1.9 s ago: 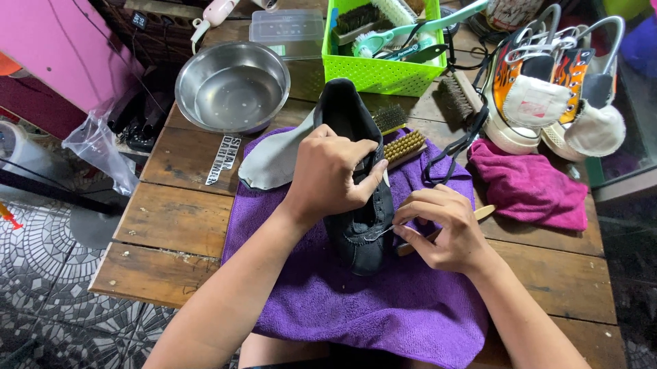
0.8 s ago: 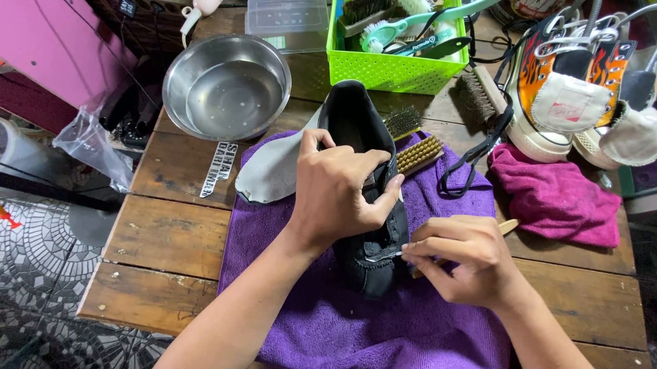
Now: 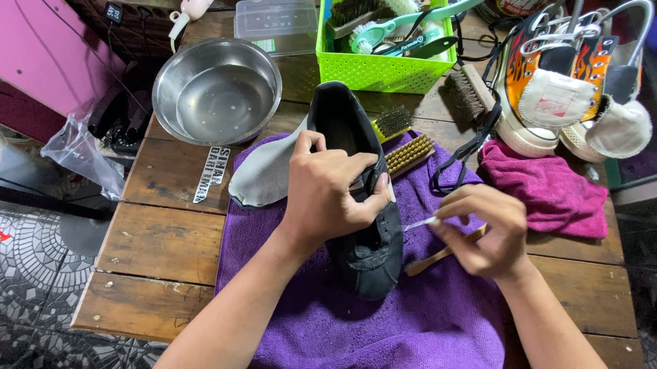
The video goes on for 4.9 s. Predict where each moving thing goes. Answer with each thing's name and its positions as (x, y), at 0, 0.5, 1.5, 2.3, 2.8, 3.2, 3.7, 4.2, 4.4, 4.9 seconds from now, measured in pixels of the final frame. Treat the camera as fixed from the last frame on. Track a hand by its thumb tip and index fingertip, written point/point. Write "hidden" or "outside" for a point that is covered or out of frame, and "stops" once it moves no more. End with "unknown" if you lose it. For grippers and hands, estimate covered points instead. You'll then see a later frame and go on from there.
black sneaker with white logo: (358, 195) (365, 143) (367, 195) stops
thin white pick tool: (422, 222) (466, 182) (422, 239) (399, 256) (405, 252) (403, 254) (404, 254) (404, 253) (398, 255) (398, 254)
left hand: (384, 176)/(378, 164) (368, 200)/(350, 189) (387, 175)/(384, 163) (393, 179)/(386, 164) (399, 175)/(385, 169) (399, 175)/(385, 168) (399, 176)/(385, 170) (395, 177)/(390, 163) stops
right hand: (431, 219)/(438, 222) (474, 182)/(482, 187) (430, 231)/(429, 232) (400, 248)/(414, 250) (408, 244)/(427, 249) (407, 245)/(428, 252) (405, 245)/(429, 253) (408, 244)/(423, 249) (404, 246)/(420, 250) (404, 247)/(420, 250)

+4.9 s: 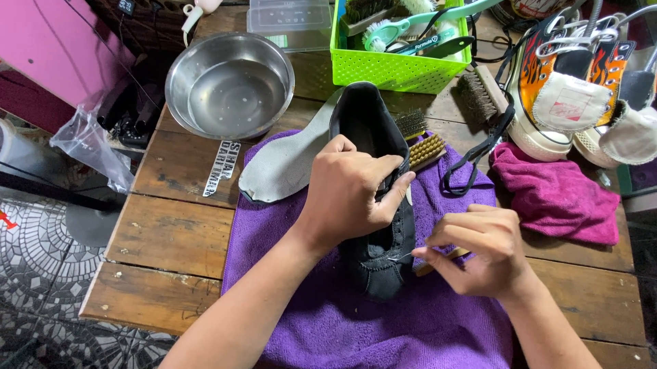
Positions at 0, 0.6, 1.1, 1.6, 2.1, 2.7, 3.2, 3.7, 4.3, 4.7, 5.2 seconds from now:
thin white pick tool: (408, 255) (401, 259) (399, 259) (399, 259) (402, 260) (410, 255) (402, 259) (398, 260) (386, 261) (396, 262) (386, 258)
left hand: (407, 179)/(402, 163) (405, 178)/(401, 164) (409, 174)/(385, 186) (410, 174)/(387, 185) (409, 174)/(385, 186) (409, 174)/(386, 185) (409, 174)/(385, 185) (409, 173)/(386, 185) (410, 173)/(386, 186) (391, 255)/(390, 162) (376, 259)/(394, 165)
right hand: (413, 248)/(429, 252) (408, 251)/(425, 255) (403, 252)/(428, 259) (403, 252)/(426, 259) (405, 252)/(427, 260) (408, 250)/(433, 259) (403, 252)/(428, 259) (397, 255)/(421, 258) (390, 255)/(413, 260) (397, 255)/(421, 258) (389, 255)/(412, 257)

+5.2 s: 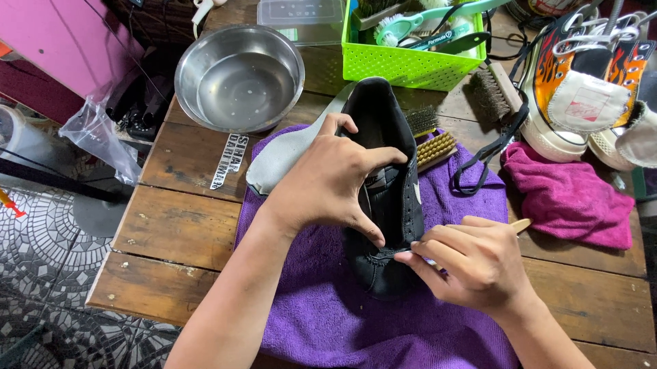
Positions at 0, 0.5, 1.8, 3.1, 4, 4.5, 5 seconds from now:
black sneaker with white logo: (385, 190) (382, 190) (384, 189) (381, 189) (382, 179) (374, 129) (390, 201)
thin white pick tool: (394, 255) (405, 256) (399, 253) (415, 254) (458, 218) (500, 189) (449, 233)
left hand: (384, 256)/(404, 162) (383, 256)/(403, 163) (386, 255)/(406, 163) (422, 194)/(393, 166) (414, 180)/(388, 173) (411, 170)/(392, 155) (421, 191)/(400, 188)
right hand: (397, 252)/(420, 255) (403, 253)/(428, 259) (396, 254)/(421, 258) (418, 247)/(442, 253) (458, 215)/(477, 222) (501, 186)/(514, 194) (457, 225)/(468, 231)

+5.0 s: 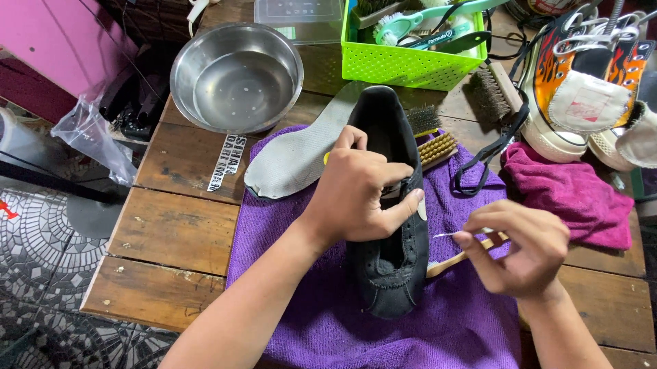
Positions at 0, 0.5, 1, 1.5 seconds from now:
thin white pick tool: (450, 235) (435, 238) (431, 242) (418, 262)
right hand: (458, 227)/(469, 232) (437, 236)/(455, 243) (437, 238)/(453, 246) (426, 256)/(443, 259)

